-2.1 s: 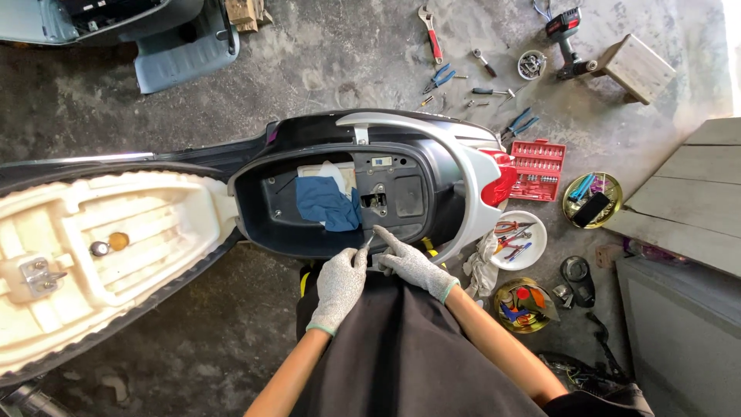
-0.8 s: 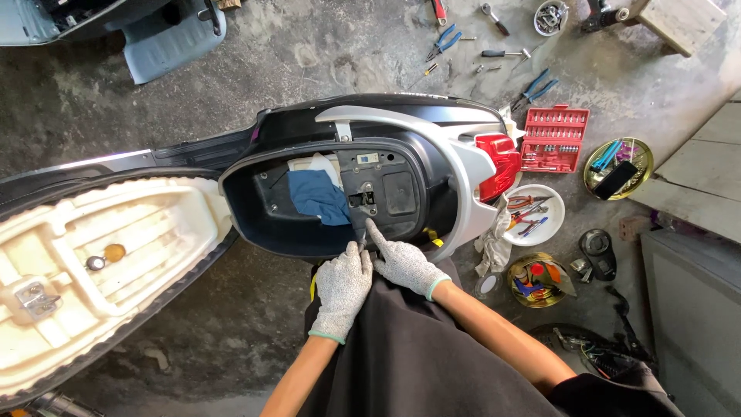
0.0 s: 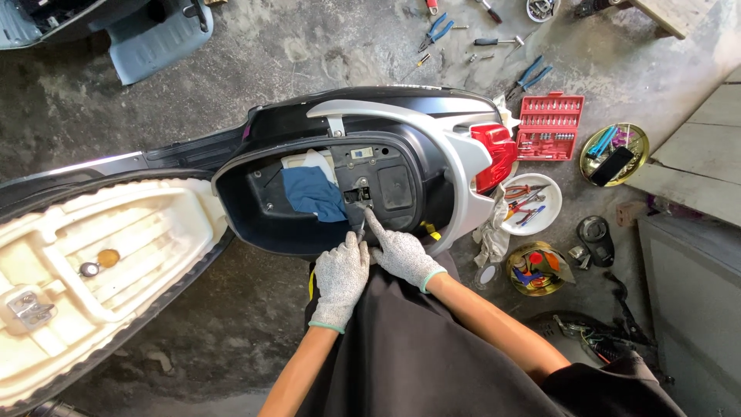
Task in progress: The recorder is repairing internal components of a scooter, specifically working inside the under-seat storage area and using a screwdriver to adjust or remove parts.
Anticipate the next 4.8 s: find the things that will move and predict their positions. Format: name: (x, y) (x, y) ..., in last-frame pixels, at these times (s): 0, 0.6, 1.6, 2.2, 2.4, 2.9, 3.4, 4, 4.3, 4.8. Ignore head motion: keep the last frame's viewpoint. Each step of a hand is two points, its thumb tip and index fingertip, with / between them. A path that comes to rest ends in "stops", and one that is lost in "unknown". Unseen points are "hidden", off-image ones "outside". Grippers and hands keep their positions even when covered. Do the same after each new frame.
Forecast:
black-handled screwdriver: (360, 234) (352, 223) (361, 210) (360, 211) (360, 208) (361, 214) (364, 218) hidden hidden hidden
left hand: (363, 242)/(352, 245) (353, 221)/(348, 230) (362, 216)/(352, 223) (363, 211)/(347, 231) (365, 216)/(351, 222) (365, 216)/(351, 229) (369, 221)/(355, 235) (373, 230)/(360, 231) (381, 221)/(353, 221) (369, 221)/(352, 231)
right hand: (375, 253)/(370, 206) (378, 222)/(363, 204) (391, 188)/(388, 168) (362, 190)/(374, 130) (357, 190)/(376, 127) (362, 190)/(383, 129) stops

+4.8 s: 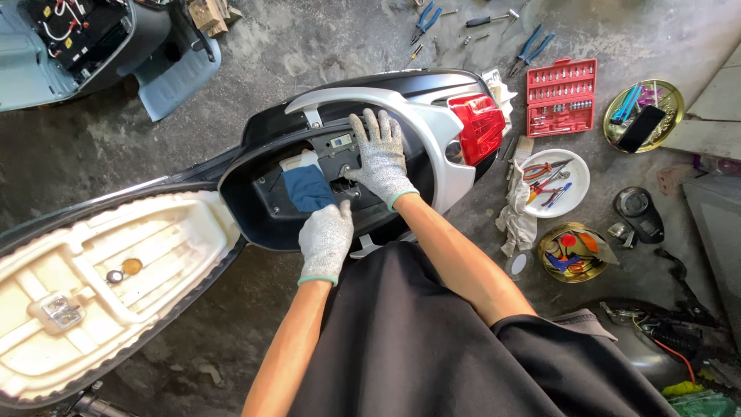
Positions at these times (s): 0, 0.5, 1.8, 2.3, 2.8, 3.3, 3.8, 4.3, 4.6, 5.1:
black-handled screwdriver: hidden (350, 196) (367, 185) (361, 189) (360, 199) (356, 200) (356, 201) hidden hidden hidden
left hand: (350, 204)/(337, 216) (351, 201)/(340, 219) (376, 185)/(359, 176) (368, 197)/(354, 179) (362, 194)/(353, 198) (361, 207)/(348, 214) (351, 214)/(344, 213) (351, 188)/(357, 198) (345, 185)/(352, 186) (344, 198)/(344, 203)
right hand: (346, 178)/(354, 113) (381, 155)/(398, 120) (398, 139)/(404, 128) (391, 145)/(400, 129) (392, 151)/(405, 124) (390, 155)/(405, 123) (390, 154)/(405, 123) (387, 160)/(405, 126) (369, 190)/(361, 196) (340, 175)/(345, 200)

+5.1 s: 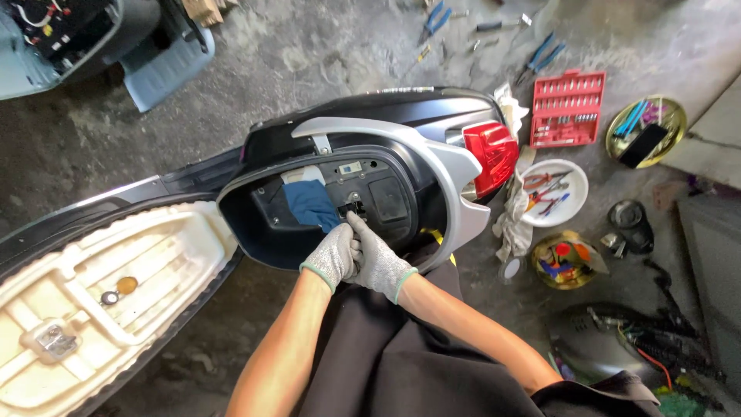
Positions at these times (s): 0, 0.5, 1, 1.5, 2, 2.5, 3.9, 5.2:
black-handled screwdriver: hidden (366, 229) (385, 220) (368, 212) (362, 200) (364, 201) (369, 201) hidden
left hand: (353, 228)/(354, 234) (368, 266)/(363, 274) (381, 241)/(367, 247) (362, 231)/(369, 237) (353, 214)/(361, 214) (351, 215)/(359, 220) (375, 206)/(378, 216) (345, 215)/(351, 212)
right hand: (353, 211)/(359, 240) (375, 218)/(357, 227) (395, 217)/(369, 216) (370, 221)/(360, 235) (360, 203)/(344, 206) (359, 201)/(345, 206) (386, 209)/(358, 214) (377, 203)/(370, 200)

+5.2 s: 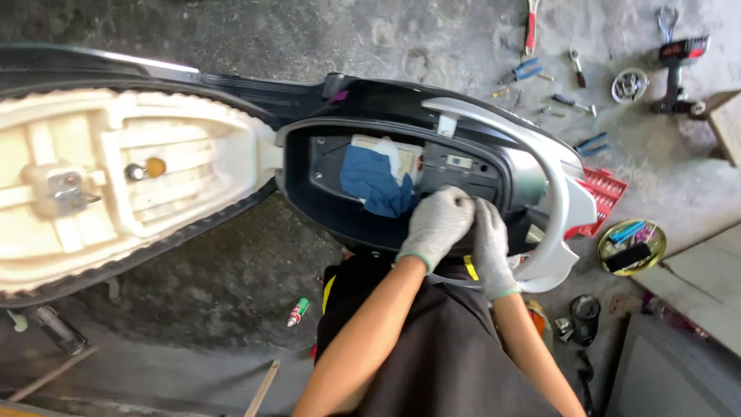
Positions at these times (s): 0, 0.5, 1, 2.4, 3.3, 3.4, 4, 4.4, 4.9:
black-handled screwdriver: hidden hidden hidden (279, 186) (294, 104) (295, 108) (287, 108) stops
left hand: (468, 199)/(465, 200) (364, 196)/(377, 192) (266, 276)/(278, 278) (295, 198)/(266, 181) (298, 122)/(292, 99) (298, 124)/(292, 102) (293, 122)/(286, 102) (292, 119)/(285, 100) (289, 116)/(284, 99)
right hand: (482, 204)/(469, 198) (405, 197)/(410, 187) (330, 170)/(329, 158) (334, 156)/(343, 149) (318, 189)/(314, 179) (317, 188)/(313, 177) (327, 133)/(334, 125) (324, 131)/(323, 119) (329, 138)/(324, 118)

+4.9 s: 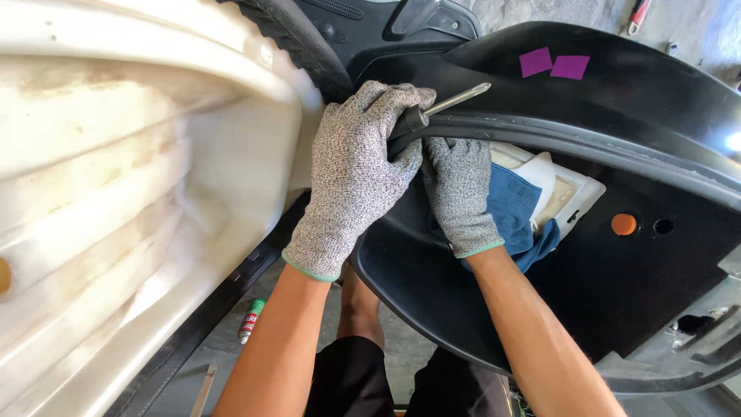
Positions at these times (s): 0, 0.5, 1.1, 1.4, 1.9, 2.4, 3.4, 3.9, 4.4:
black-handled screwdriver: (425, 114) (427, 111) (424, 114) (424, 114) (425, 111) (425, 114) (407, 112) (398, 115) (391, 133)
blue cloth: (514, 214) (514, 214) (514, 214) (514, 214) (504, 220) (482, 213) stops
left hand: (419, 138)/(429, 99) (421, 143)/(430, 97) (421, 144)/(431, 102) (423, 147)/(432, 103) (428, 136)/(429, 95) (419, 133)/(416, 98) (411, 124)/(388, 103) (409, 125)/(386, 106) (407, 130)/(385, 122)
right hand: (424, 163)/(428, 125) (418, 153)/(422, 131) (398, 220)/(403, 186) (393, 216)/(397, 203) (423, 214)/(429, 202) (406, 220)/(416, 204) (384, 234)/(394, 200) (381, 219)/(379, 195) (376, 215)/(373, 194)

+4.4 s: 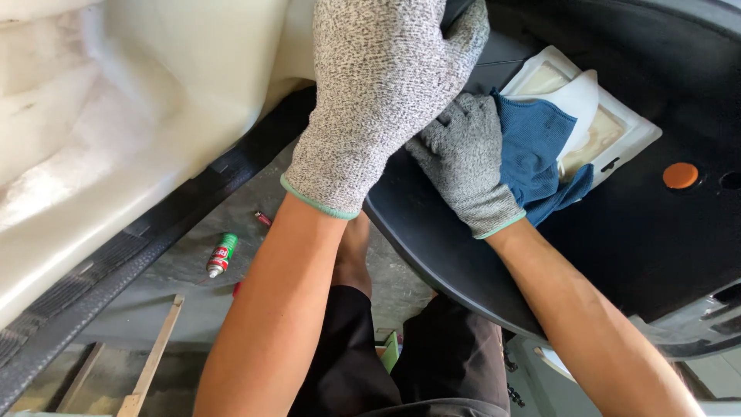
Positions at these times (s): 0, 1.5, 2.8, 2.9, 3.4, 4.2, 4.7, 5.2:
black-handled screwdriver: (459, 9) (419, 153) (412, 166) (417, 161) (395, 170) (394, 164) (402, 165) (401, 156)
small silver screw: hidden hidden (434, 141) (434, 141) (425, 142) (420, 144) (426, 146) (418, 141)
left hand: (484, 7)/outside (413, 171)/(391, 172) (414, 166)/(390, 165) (405, 171)/(407, 159) (404, 181)/(377, 169) (402, 176)/(373, 167) (404, 180)/(388, 163) (408, 154)/(371, 174)
right hand: (409, 141)/(410, 113) (418, 140)/(414, 113) (359, 277)/(375, 185) (360, 267)/(370, 188) (361, 292)/(366, 192) (351, 273)/(369, 182) (348, 267)/(366, 185) (348, 279)/(363, 184)

